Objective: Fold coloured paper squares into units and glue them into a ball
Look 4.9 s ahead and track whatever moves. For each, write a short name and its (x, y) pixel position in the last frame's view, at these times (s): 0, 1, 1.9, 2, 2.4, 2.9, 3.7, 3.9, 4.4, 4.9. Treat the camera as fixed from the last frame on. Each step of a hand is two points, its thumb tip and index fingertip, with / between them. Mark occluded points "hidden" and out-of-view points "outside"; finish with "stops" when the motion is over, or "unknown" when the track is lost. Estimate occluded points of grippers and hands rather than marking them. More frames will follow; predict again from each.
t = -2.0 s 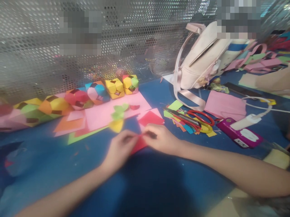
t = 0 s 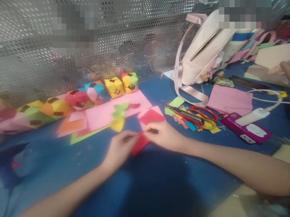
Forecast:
red folded paper unit: (140, 143) (142, 146) (143, 148) (143, 148) (142, 142) (144, 145) stops

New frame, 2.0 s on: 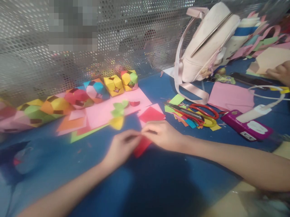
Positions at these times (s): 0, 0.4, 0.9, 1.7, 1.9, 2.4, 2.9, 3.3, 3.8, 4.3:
left hand: (141, 138)/(143, 137) (136, 137)/(134, 137) (139, 136)/(137, 137) (137, 135)/(135, 137) (136, 135)/(134, 137) (136, 136)/(134, 138) (138, 137)/(136, 139) stops
right hand: (144, 132)/(142, 138) (142, 135)/(145, 134) (146, 133)/(146, 137) (147, 132)/(146, 137) (147, 133)/(144, 138) (142, 134)/(140, 136) (144, 132)/(140, 135) (146, 134)/(144, 138) (144, 136)/(146, 139) (146, 135)/(149, 140)

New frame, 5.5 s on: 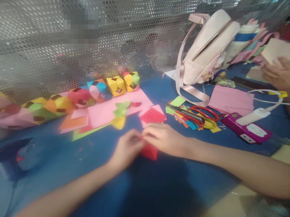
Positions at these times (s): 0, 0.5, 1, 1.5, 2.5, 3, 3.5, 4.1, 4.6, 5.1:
red folded paper unit: (149, 149) (148, 148) (146, 141) (143, 137) (142, 140) (143, 136) (142, 141) (141, 137) (142, 138) (144, 136)
left hand: (144, 141)/(142, 142) (143, 140)/(141, 140) (140, 136)/(139, 137) (139, 135)/(138, 136) (141, 137)/(140, 137) (140, 137)/(139, 137) (142, 137)/(140, 138) (139, 136)/(138, 136) (141, 135)/(140, 136) (141, 134)/(141, 138)
right hand: (145, 135)/(144, 140) (144, 135)/(144, 136) (146, 131)/(144, 136) (143, 134)/(144, 131) (147, 139)/(146, 140) (145, 120)/(145, 131) (141, 136)/(142, 136) (140, 138)/(142, 131) (145, 131)/(147, 134) (148, 118)/(146, 126)

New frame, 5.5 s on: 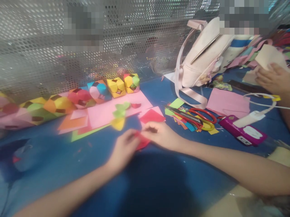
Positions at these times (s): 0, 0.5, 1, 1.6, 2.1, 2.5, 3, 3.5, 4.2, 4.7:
right hand: (142, 134)/(142, 135) (141, 137)/(142, 137) (142, 134)/(143, 137) (142, 136)/(143, 138) (144, 134)/(144, 139) (142, 136)/(146, 144) (144, 134)/(149, 142) (145, 132)/(144, 139) (144, 137)/(148, 140) (144, 139)/(149, 144)

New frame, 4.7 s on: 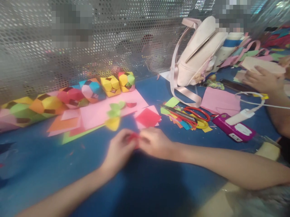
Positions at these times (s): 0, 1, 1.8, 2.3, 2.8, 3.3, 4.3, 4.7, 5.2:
left hand: (134, 141)/(135, 138) (134, 138)/(135, 136) (135, 136)/(136, 138) (135, 137)/(136, 137) (136, 142)/(137, 140) (131, 140)/(133, 139) (133, 134)/(135, 135) (135, 136)/(136, 136) (132, 136)/(133, 137)
right hand: (139, 139)/(145, 145) (141, 135)/(144, 140) (140, 134)/(141, 137) (141, 134)/(142, 141) (139, 138)/(143, 142) (151, 121)/(147, 124) (144, 134)/(147, 141) (142, 135)/(146, 142) (143, 127)/(144, 134)

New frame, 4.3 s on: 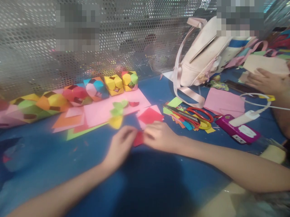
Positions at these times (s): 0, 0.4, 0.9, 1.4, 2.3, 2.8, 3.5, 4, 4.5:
red folded paper unit: (139, 139) (140, 140) (139, 139) (140, 139) (141, 141) (142, 143) (145, 151) (138, 137) (139, 140)
left hand: (136, 132)/(137, 134) (138, 135)/(138, 135) (134, 134)/(136, 135) (136, 136)/(135, 133) (139, 134)/(139, 135) (141, 137)/(141, 139) (141, 152)/(144, 154) (133, 135)/(133, 135) (136, 138)/(138, 137)
right hand: (147, 133)/(150, 140) (145, 134)/(149, 140) (146, 126)/(147, 133) (151, 122)/(151, 125) (143, 131)/(143, 137) (143, 133)/(143, 138) (144, 127)/(149, 136) (145, 133)/(142, 137) (144, 137)/(146, 142)

